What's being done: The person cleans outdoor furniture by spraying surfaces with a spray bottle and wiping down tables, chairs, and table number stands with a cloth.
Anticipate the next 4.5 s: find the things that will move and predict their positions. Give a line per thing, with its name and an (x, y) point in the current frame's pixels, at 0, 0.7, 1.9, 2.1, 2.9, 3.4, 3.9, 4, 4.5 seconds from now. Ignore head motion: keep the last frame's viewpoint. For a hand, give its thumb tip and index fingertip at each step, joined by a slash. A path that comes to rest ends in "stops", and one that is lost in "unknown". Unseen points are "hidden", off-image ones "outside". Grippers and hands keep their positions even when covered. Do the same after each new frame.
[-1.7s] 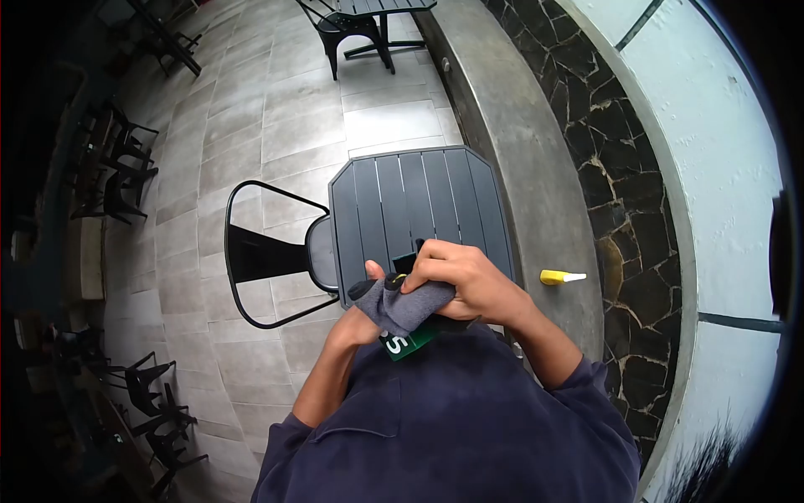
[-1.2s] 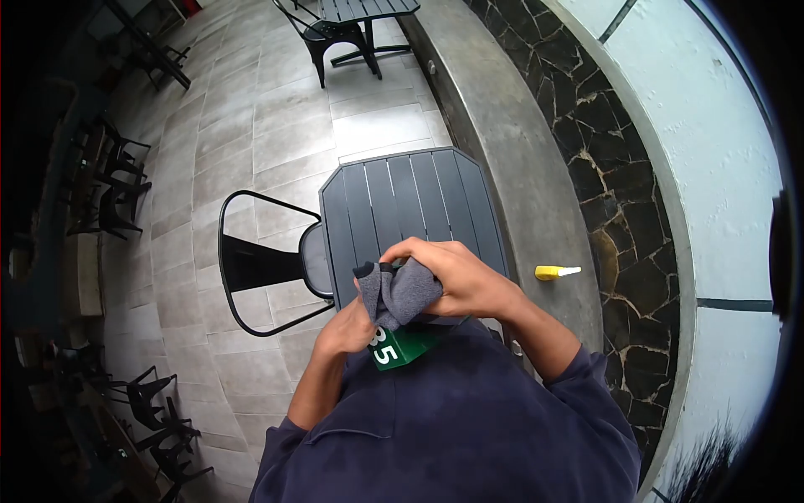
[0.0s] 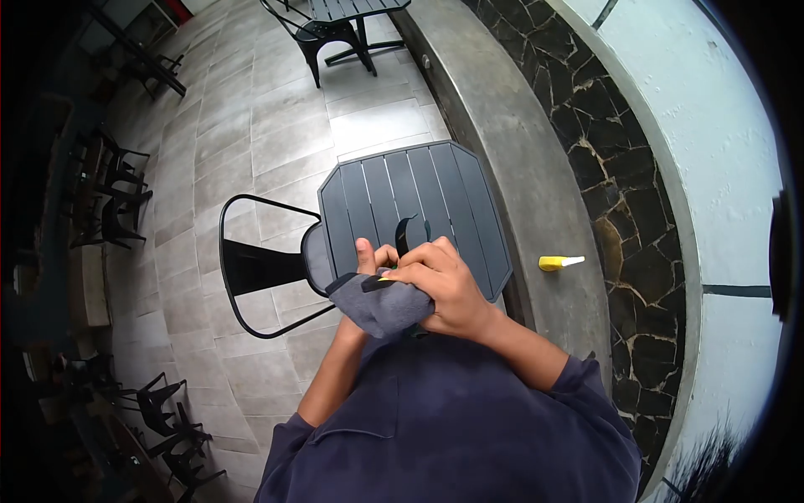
gray and yellow cleaning cloth: (383, 304) (466, 276) (443, 252) (463, 229) (537, 338) (539, 365) (539, 353) (539, 354) (472, 297)
green table number stand (35): (402, 270) (396, 263) (419, 294) (420, 285) (420, 240) (425, 235) stops
left hand: (355, 240)/(399, 273) (364, 224)/(408, 235) (396, 243)/(424, 264) (397, 250)/(422, 260) (423, 254)/(415, 229) (430, 245)/(413, 228) (423, 252)/(422, 227) (424, 252)/(419, 225) (465, 311)/(439, 280)
right hand: (399, 303)/(389, 279) (451, 285)/(459, 249) (434, 266)/(441, 237) (456, 244)/(458, 229) (539, 322)/(542, 327) (543, 349)/(545, 359) (543, 337)/(545, 344) (543, 338)/(545, 345) (487, 280)/(469, 287)

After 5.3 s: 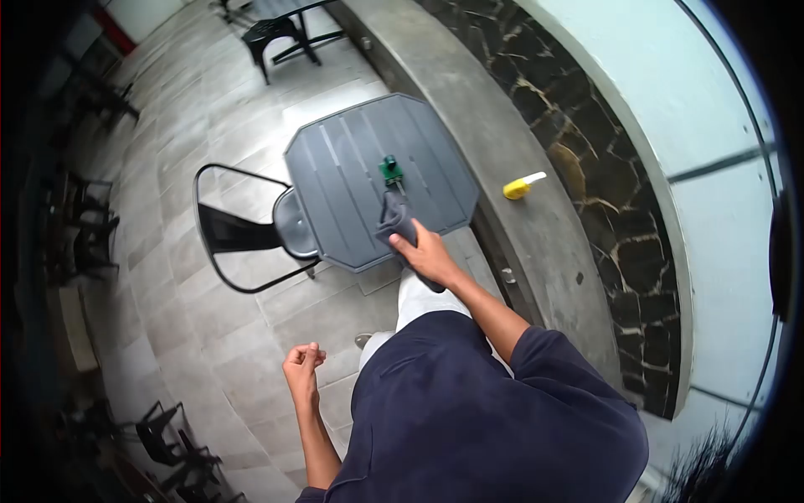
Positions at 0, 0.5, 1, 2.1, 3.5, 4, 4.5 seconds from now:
gray and yellow cleaning cloth: (398, 226) (456, 252) (425, 351) (379, 414) (218, 242) (198, 293) (184, 310)
yellow spray bottle: (521, 186) (521, 186) (520, 185) (481, 231) (241, 285) (249, 330) (249, 306)
black metal chair: (266, 234) (266, 234) (266, 234) (266, 234) (263, 230) (245, 247) (223, 259)
left hand: (317, 341)/(315, 336) (450, 261)/(442, 261) (432, 359)/(424, 364) (382, 419)/(376, 420) (223, 236)/(219, 244) (190, 267)/(192, 270) (173, 290)/(175, 290)
right hand: (391, 239)/(402, 231) (494, 220)/(504, 211) (515, 181)/(536, 182) (501, 211)/(452, 173) (254, 252)/(252, 247) (245, 305)/(248, 291) (243, 277)/(250, 275)

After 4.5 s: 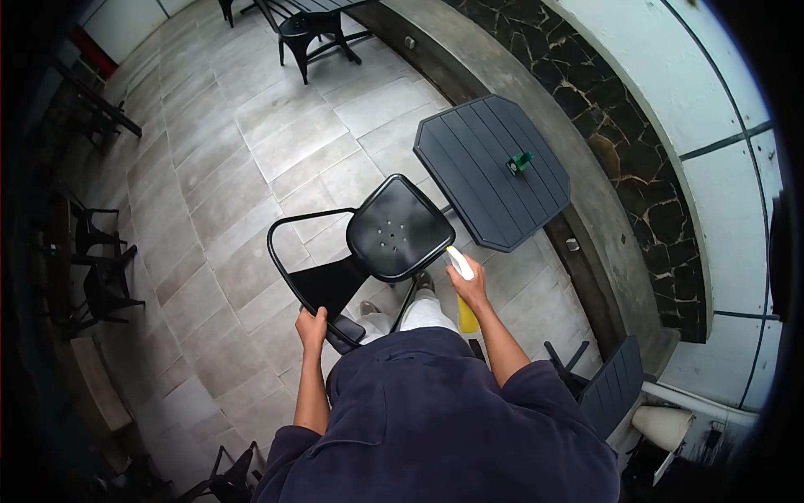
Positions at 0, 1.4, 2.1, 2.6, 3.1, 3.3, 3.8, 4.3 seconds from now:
gray and yellow cleaning cloth: (340, 329) (331, 326) (331, 327) (334, 324) (364, 293) (365, 292) (358, 299) (430, 265)
yellow spray bottle: (465, 296) (426, 309) (409, 305) (468, 301) (509, 246) (521, 218) (521, 205) (538, 197)
black metal chair: (358, 262) (353, 268) (353, 268) (353, 267) (375, 249) stops
left hand: (320, 308)/(316, 309) (310, 301)/(308, 305) (311, 300)/(311, 305) (314, 298)/(313, 302) (353, 269)/(345, 273) (351, 269)/(341, 285) (362, 308)/(351, 298) (417, 310)/(403, 260)
right hand: (450, 267)/(452, 265) (405, 294)/(410, 289) (388, 291)/(386, 285) (454, 285)/(458, 278) (514, 223)/(521, 231) (520, 202)/(527, 208) (516, 211)/(535, 199) (470, 242)/(463, 214)

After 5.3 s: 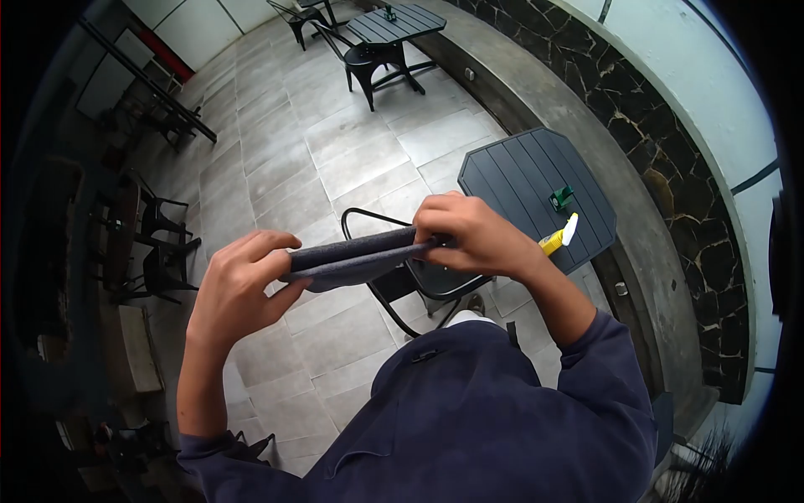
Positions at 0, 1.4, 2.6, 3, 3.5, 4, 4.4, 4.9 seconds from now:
gray and yellow cleaning cloth: (358, 260) (386, 207) (455, 218) (448, 245) (427, 228) (413, 240) (413, 228) (430, 220)
left hand: (297, 280)/(285, 272) (322, 209)/(309, 163) (413, 256)/(429, 236) (390, 285)/(367, 263) (385, 292)/(357, 293) (387, 300)/(357, 313) (390, 302)/(360, 315) (391, 309)/(361, 322)
right hand: (428, 256)/(431, 246) (471, 181)/(474, 172) (498, 242)/(485, 195) (500, 327)/(503, 319) (441, 273)/(440, 253) (415, 277)/(410, 263) (410, 252)/(408, 236) (435, 230)/(437, 213)

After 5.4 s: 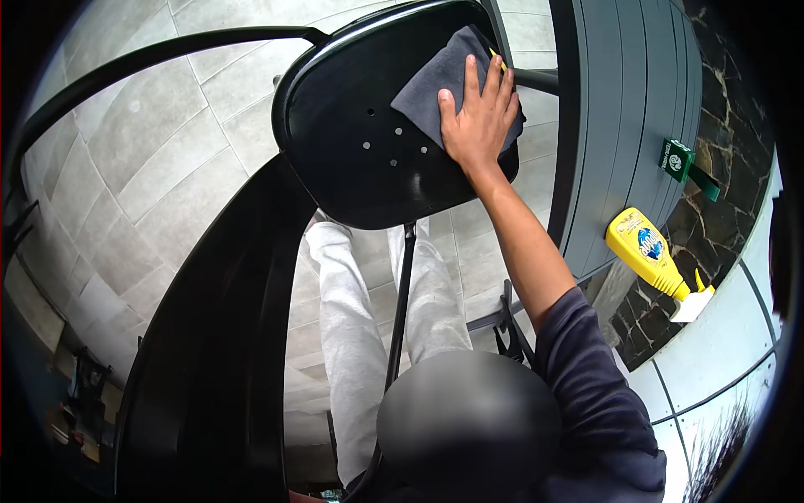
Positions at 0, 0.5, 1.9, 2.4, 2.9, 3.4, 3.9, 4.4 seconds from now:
gray and yellow cleaning cloth: (459, 96) (457, 134) (321, 146) (291, 101) (395, 27) (491, 102) (357, 150) (259, 203)
black metal chair: (299, 186) (300, 180) (284, 194) (283, 198) (297, 175) (306, 176) (286, 194) (248, 264)
left hand: (304, 491)/(236, 471) (301, 489)/(236, 468) (272, 483)/(215, 472) (266, 497)/(207, 489) outside outside/(214, 500) outside outside
right hand: (445, 97)/(474, 63) (436, 149)/(461, 113) (315, 202)/(294, 175) (280, 148)/(265, 123) (368, 59)/(371, 20) (462, 110)/(491, 79) (326, 177)/(325, 133) (250, 234)/(240, 177)

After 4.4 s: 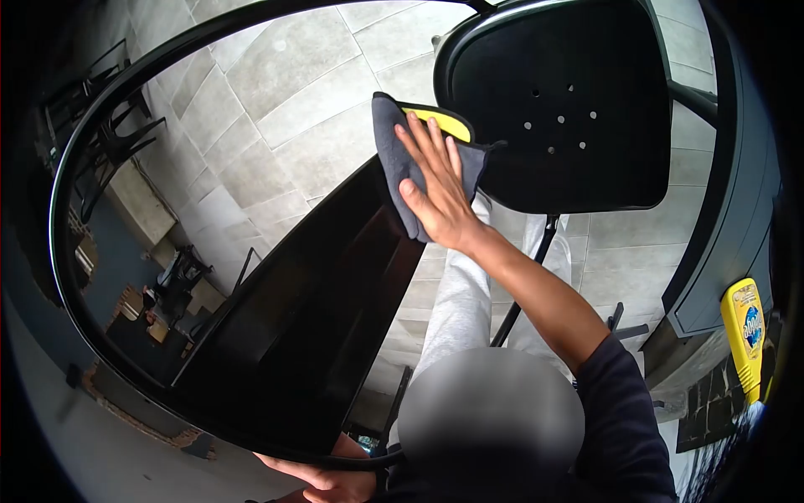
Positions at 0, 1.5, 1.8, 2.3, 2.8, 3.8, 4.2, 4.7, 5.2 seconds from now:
gray and yellow cleaning cloth: (425, 163) (280, 33) (387, 21) (307, 45) (144, 271) (451, 422) (381, 444) (492, 290) (497, 273)
black metal chair: (392, 214) (422, 181) (448, 143) (443, 160) (427, 169) (437, 375) (459, 214) (520, 264) (527, 267)
left hand: outside/(246, 469) outside/(249, 446) (344, 489)/(292, 490) (293, 496)/(249, 427) (280, 490)/(256, 421) (239, 414)/(232, 344) (284, 279)/(304, 247) (221, 404)/(224, 333) (234, 413)/(225, 352)
right hand: (400, 186)/(398, 129) (190, 30)/(275, 34) outside (269, 9)/(282, 11) (141, 412)/(153, 382) (424, 444)/(421, 429) (367, 447)/(348, 445) (490, 289)/(493, 260) (506, 271)/(522, 245)

